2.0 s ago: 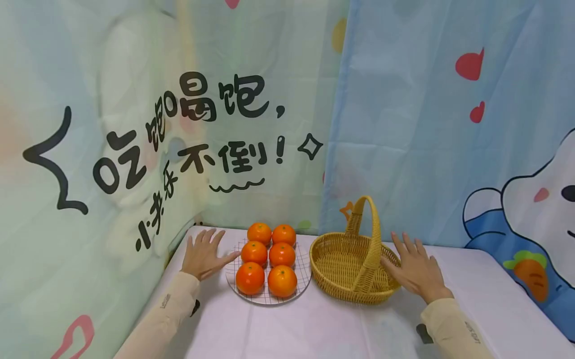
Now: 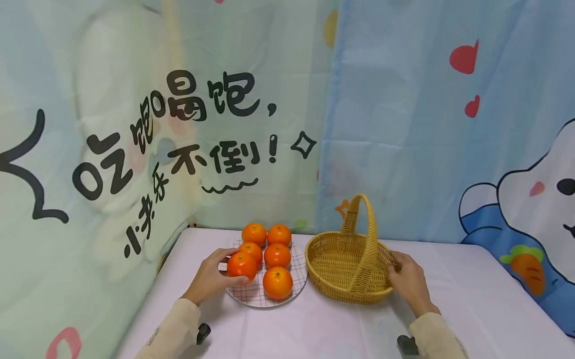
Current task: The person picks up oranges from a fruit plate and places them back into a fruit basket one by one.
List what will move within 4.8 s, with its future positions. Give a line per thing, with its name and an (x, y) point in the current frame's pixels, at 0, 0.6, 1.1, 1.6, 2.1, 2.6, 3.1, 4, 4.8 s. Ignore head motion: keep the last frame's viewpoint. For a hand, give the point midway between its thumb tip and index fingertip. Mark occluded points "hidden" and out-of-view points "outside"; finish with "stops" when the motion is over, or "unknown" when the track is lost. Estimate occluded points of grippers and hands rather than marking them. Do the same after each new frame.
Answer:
orange: (242, 267) (285, 248) (316, 251) (331, 260) (336, 266) (337, 272) stops
left hand: (268, 258) (307, 240) (339, 244) (352, 253) (358, 262) (359, 267) (358, 267) (324, 247) (304, 261)

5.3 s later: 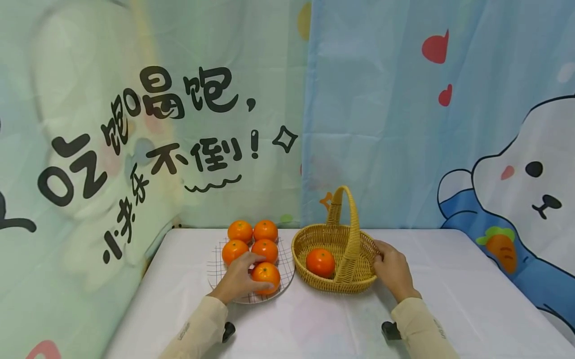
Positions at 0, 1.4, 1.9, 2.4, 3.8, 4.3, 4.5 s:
orange: (265, 279) (267, 275) (279, 255) (303, 247) (333, 245) (350, 249) (354, 253)
left hand: (291, 265) (291, 267) (301, 250) (325, 239) (353, 238) (366, 242) (373, 247)

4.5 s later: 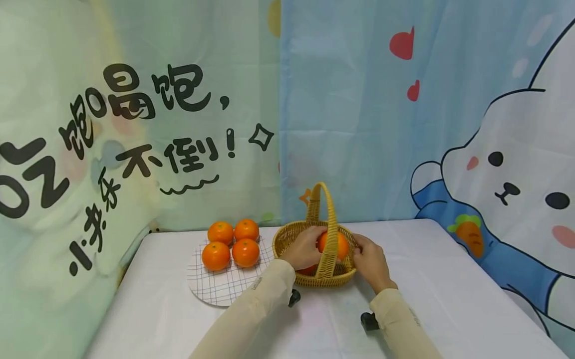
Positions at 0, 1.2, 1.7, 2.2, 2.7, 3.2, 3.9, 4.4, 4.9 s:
orange: (333, 247) (337, 261) stops
left hand: (352, 241) (355, 255) (347, 247) (342, 239) (331, 233) (306, 230) (272, 229) (254, 231) (246, 237)

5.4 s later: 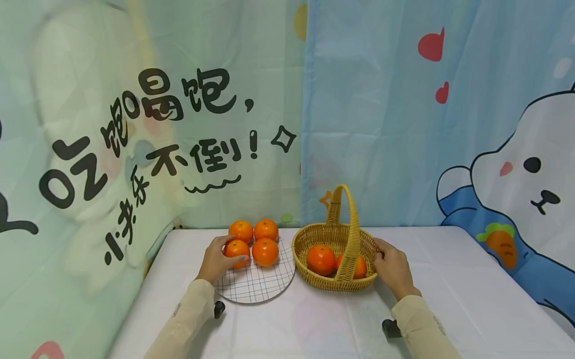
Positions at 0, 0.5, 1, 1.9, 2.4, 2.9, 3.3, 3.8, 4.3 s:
orange: (236, 254) (236, 254) (237, 252) (237, 239) (262, 219) (299, 208) (327, 208) (347, 215) (352, 225)
left hand: (264, 241) (263, 243) (263, 244) (263, 232) (287, 213) (322, 203) (348, 205) (364, 210) (374, 224)

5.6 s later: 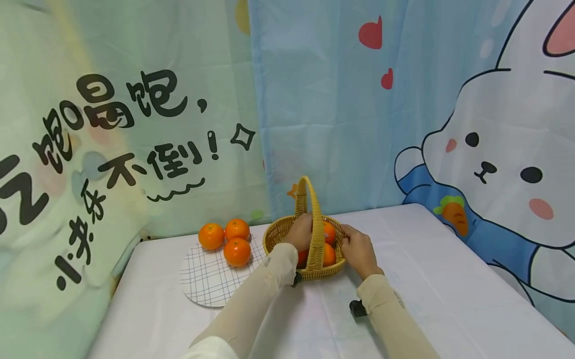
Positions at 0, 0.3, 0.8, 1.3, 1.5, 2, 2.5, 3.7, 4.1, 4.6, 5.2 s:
orange: (237, 252) (237, 252) (237, 252) (237, 252) (237, 252) (237, 252) (237, 252) (235, 251) (233, 247) (237, 236) (255, 225)
left hand: (341, 226) (331, 216) (307, 212) (275, 213) (268, 215) (261, 224) (257, 233) (258, 242) (256, 238) (259, 229) (276, 218)

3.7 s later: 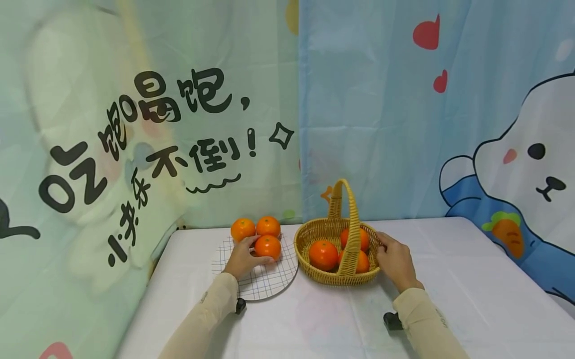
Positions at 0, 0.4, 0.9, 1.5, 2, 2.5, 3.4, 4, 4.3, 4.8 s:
orange: (268, 249) (266, 245) (270, 234) (288, 225) (310, 226) (317, 228) (324, 235) stops
left hand: (287, 242) (285, 238) (290, 229) (307, 220) (328, 219) (336, 221) (339, 225) (334, 222) (325, 219) (300, 217)

